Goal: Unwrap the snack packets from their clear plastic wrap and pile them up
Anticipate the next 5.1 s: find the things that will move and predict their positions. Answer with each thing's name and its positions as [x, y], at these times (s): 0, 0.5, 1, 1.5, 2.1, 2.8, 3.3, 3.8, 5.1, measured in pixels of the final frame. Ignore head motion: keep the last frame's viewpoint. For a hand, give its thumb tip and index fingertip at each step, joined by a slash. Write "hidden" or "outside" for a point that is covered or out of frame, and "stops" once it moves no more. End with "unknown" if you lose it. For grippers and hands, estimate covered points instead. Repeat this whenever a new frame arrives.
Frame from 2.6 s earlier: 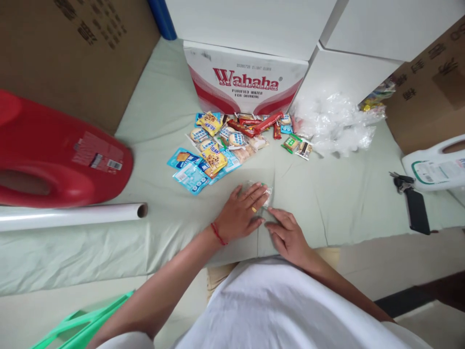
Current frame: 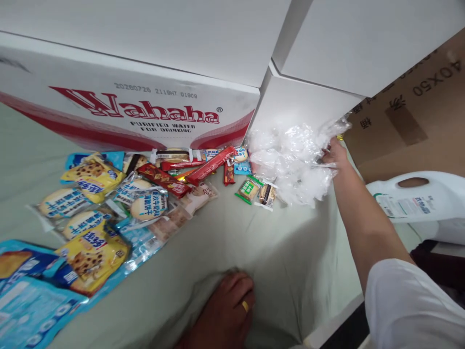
clear plastic wrap sheet: hidden hidden [227, 210] [234, 278] [249, 288] [256, 282] [254, 265] [255, 273] [240, 285]
left hand: [251, 301]/[260, 307] [243, 304]/[256, 312] [238, 307]/[244, 324] [232, 271]/[230, 274] [233, 291]/[229, 292] [247, 293]/[247, 279] [234, 274]/[237, 279] [222, 264]/[218, 260] [234, 291]/[230, 279]

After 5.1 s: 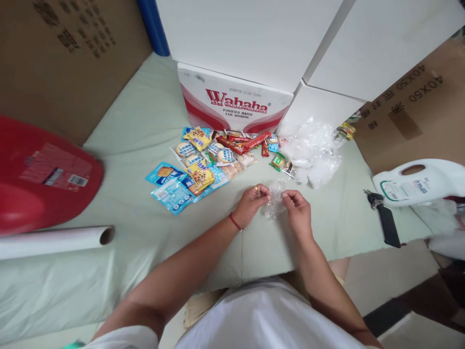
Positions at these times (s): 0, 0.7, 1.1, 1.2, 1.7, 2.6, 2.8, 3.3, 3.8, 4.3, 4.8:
clear plastic wrap sheet: [275, 199] [273, 203] [272, 204] [276, 204] [276, 214] [262, 218] [261, 221] [255, 223] [254, 220] [258, 231] [261, 236]
left hand: [273, 198]/[269, 196] [269, 192]/[265, 195] [256, 179]/[254, 189] [256, 178]/[254, 188] [260, 182]/[257, 188] [226, 185]/[223, 189] [230, 236]/[228, 235] [258, 234]/[250, 228] [248, 231]/[246, 241] [240, 233]/[223, 210] [224, 207]/[226, 221]
right hand: [281, 194]/[282, 197] [277, 195]/[279, 192] [291, 202]/[292, 201] [299, 206]/[301, 205] [306, 221]/[313, 210] [296, 213]/[298, 220] [295, 213]/[296, 220] [287, 227]/[287, 223] [273, 224]/[266, 223] [281, 214]/[279, 220] [297, 216]/[295, 223]

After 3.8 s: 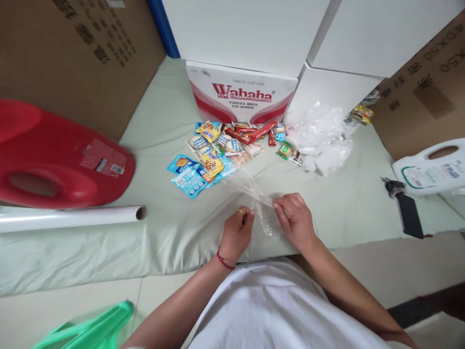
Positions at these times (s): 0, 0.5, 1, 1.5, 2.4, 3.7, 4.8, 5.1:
clear plastic wrap sheet: [258, 202] [261, 212] [265, 217] [264, 210] [261, 207] [255, 209] stops
green and brown snack packet pair: [289, 152] [289, 152] [289, 152] [289, 152] [289, 152] [300, 154] [319, 151] [265, 199]
left hand: [253, 213]/[252, 222] [247, 215]/[231, 194] [232, 191]/[234, 204] [231, 193]/[228, 203] [263, 192]/[264, 180] [261, 191]/[263, 181] [261, 188]/[264, 179] [256, 178]/[262, 170]
right hand: [276, 206]/[270, 205] [284, 197]/[284, 204] [301, 201]/[301, 208] [285, 186]/[287, 188] [308, 180]/[308, 180] [298, 156]/[303, 156] [308, 167]/[314, 150] [275, 208]/[259, 193]

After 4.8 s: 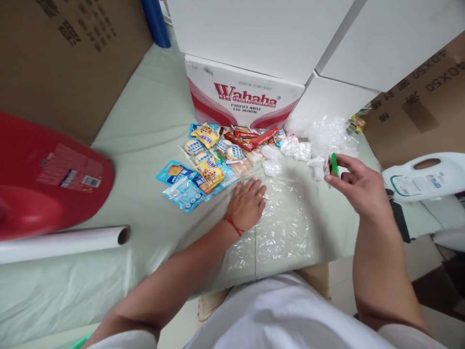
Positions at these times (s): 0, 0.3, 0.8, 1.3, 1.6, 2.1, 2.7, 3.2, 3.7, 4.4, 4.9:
green and brown snack packet pair: [332, 166] [274, 215] [269, 210] [267, 213] [267, 210] [268, 211] [268, 211] [268, 211] hidden hidden hidden
round biscuit packet with blue lettering: [234, 152] [234, 152] [234, 152] [234, 152] [234, 152] [232, 152] [278, 194] [264, 205] [271, 207] stops
left hand: [265, 199]/[267, 189] [261, 189]/[266, 179] [259, 187]/[263, 179] [258, 187]/[262, 179] [259, 188]/[263, 179] [261, 191]/[265, 186] [258, 188]/[263, 182] [259, 189]/[262, 182] [258, 186]/[263, 181] [257, 186]/[262, 182] [259, 189]/[262, 189]
right hand: [319, 181]/[322, 162] [283, 223]/[266, 207] [272, 218]/[266, 200] [270, 219]/[263, 203] [270, 219]/[263, 200] [228, 155]/[243, 157] [279, 205]/[271, 187] [269, 217]/[260, 198] [277, 215]/[264, 198] [265, 222]/[263, 199] [220, 159]/[218, 161]

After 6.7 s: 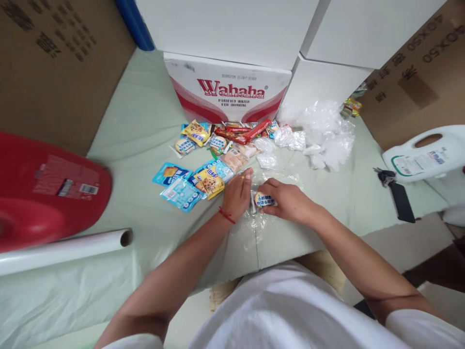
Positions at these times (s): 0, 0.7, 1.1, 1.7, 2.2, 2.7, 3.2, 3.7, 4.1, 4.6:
clear plastic wrap sheet: [260, 215] [263, 209] [262, 203] [263, 194] [266, 190] [269, 191] stops
left hand: [249, 175]/[255, 170] [244, 171]/[251, 166] [258, 185]/[264, 181] [239, 213]/[243, 183] [234, 188]/[229, 204] [234, 189]/[227, 204] [234, 189]/[227, 205] [229, 195]/[225, 186] [267, 213]/[277, 200] [263, 212]/[274, 200]
right hand: [263, 210]/[259, 192] [278, 220]/[270, 218] [274, 197]/[273, 201] [271, 194]/[281, 201] [287, 203]/[280, 188] [309, 193]/[306, 190] [313, 202]/[310, 205] [296, 174]/[292, 174] [258, 176]/[257, 171] [266, 180]/[268, 183]

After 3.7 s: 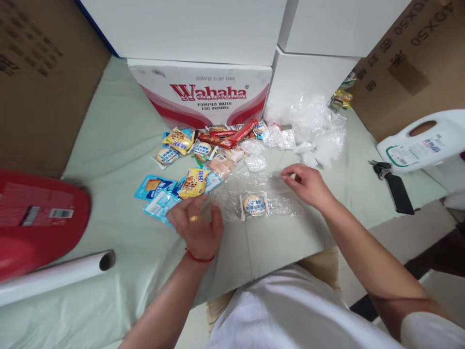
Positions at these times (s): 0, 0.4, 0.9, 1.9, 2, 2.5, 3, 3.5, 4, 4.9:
clear plastic wrap sheet: [258, 196] [261, 197] [258, 199] [245, 215] [245, 212] [257, 204] [265, 206] [267, 207] [250, 206] [258, 209]
round biscuit packet with blue lettering: [254, 205] [256, 206] [256, 204] [243, 215] [244, 213] [248, 207] [252, 201] [252, 203] [254, 204] [257, 208]
yellow cookie packet: [195, 183] [195, 183] [195, 183] [210, 180] stops
left hand: [215, 206]/[209, 197] [256, 221]/[266, 207] [252, 220]/[263, 207] [226, 191]/[218, 185] [233, 208]/[224, 204] [249, 209]/[251, 212] [256, 216]/[262, 204] [253, 220]/[265, 202] [253, 227]/[263, 210] [256, 227]/[261, 204]
right hand: [284, 177]/[282, 177] [247, 181]/[246, 175] [253, 187]/[255, 190] [252, 229]/[241, 223] [253, 229]/[241, 224] [259, 223]/[245, 222] [275, 199]/[277, 197] [281, 205]/[287, 206] [244, 198]/[243, 202] [264, 245]/[254, 242]

